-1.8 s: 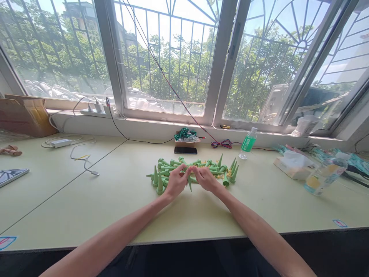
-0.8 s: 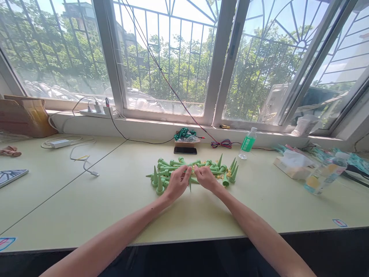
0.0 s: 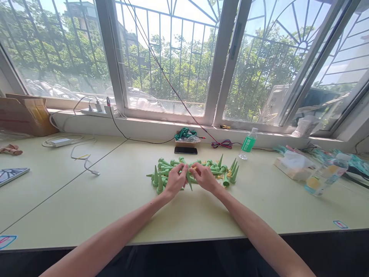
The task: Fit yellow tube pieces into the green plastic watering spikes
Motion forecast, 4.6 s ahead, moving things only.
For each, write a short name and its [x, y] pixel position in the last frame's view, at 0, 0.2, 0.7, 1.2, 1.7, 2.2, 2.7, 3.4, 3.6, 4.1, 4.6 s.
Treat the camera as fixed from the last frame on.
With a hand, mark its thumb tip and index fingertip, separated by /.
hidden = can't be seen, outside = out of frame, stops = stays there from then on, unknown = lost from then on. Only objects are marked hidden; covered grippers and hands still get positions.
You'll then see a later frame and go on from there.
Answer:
left hand: [189, 166]/[188, 173] [189, 166]/[188, 174] [189, 166]/[188, 175] [190, 167]/[189, 174] [193, 169]/[190, 172] [198, 179]/[192, 171] stops
right hand: [191, 169]/[191, 171] [191, 171]/[192, 174] [191, 171]/[197, 178] [192, 169]/[196, 179] [193, 166]/[199, 179] [194, 167]/[202, 177] [192, 169]/[200, 178] [192, 168]/[198, 180] stops

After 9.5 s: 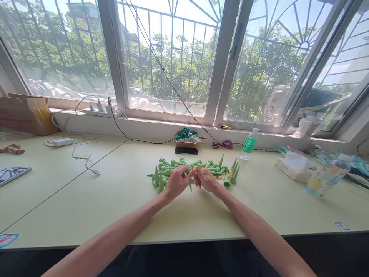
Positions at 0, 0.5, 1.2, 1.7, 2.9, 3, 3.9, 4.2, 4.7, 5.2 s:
left hand: [194, 171]/[188, 177] [191, 167]/[186, 177] [190, 166]/[184, 177] [191, 168]/[185, 178] [189, 164]/[184, 175] stops
right hand: [197, 167]/[198, 186] [194, 168]/[196, 182] [193, 168]/[197, 186] [193, 167]/[197, 186] [191, 173]/[190, 170] [190, 174]/[190, 170] [191, 174]/[189, 172] [191, 174]/[189, 172] [191, 173]/[190, 174] [191, 173]/[194, 179]

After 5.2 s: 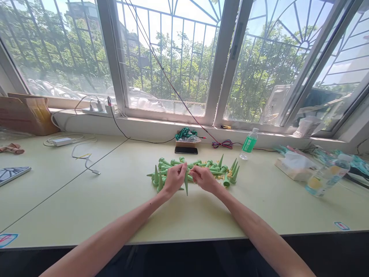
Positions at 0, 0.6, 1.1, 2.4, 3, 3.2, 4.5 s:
green plastic watering spike: [186, 181] [187, 181] [190, 179] [189, 169] [192, 165] [192, 163] [195, 172]
small yellow tube piece: [191, 171] [191, 171] hidden [195, 169] hidden hidden [198, 168]
left hand: [187, 164]/[183, 176] [188, 164]/[183, 176] [189, 166]/[184, 177] [186, 161]/[192, 181] [194, 167]/[198, 168] [195, 170]/[197, 164] [195, 170]/[195, 178]
right hand: [191, 172]/[194, 179] [192, 172]/[195, 179] [193, 168]/[196, 178] [196, 166]/[197, 174] [200, 163]/[199, 173] stops

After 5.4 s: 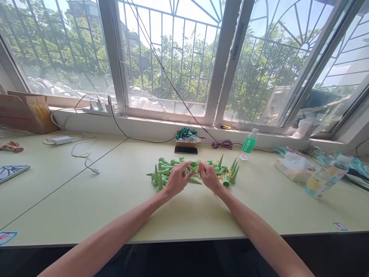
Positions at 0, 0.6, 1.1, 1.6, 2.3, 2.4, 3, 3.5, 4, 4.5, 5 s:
left hand: [196, 172]/[194, 165] [188, 162]/[197, 181] [192, 164]/[198, 180] [195, 169]/[194, 176] [196, 172]/[195, 172] [196, 173]/[197, 171] [194, 173]/[195, 171] [194, 170]/[191, 169] [193, 171]/[195, 169] [190, 163]/[189, 172] [194, 166]/[196, 178]

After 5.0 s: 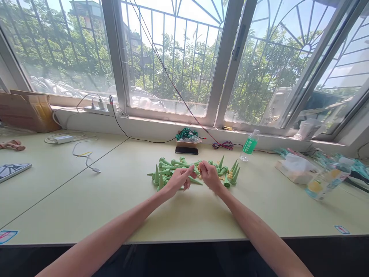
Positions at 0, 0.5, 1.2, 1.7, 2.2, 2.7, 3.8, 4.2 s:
left hand: [195, 166]/[196, 179] [198, 173]/[192, 175] [195, 167]/[191, 175] [192, 163]/[197, 179] [197, 172]/[195, 175] [196, 175]/[196, 173] [193, 174]/[198, 169] [194, 170]/[191, 168]

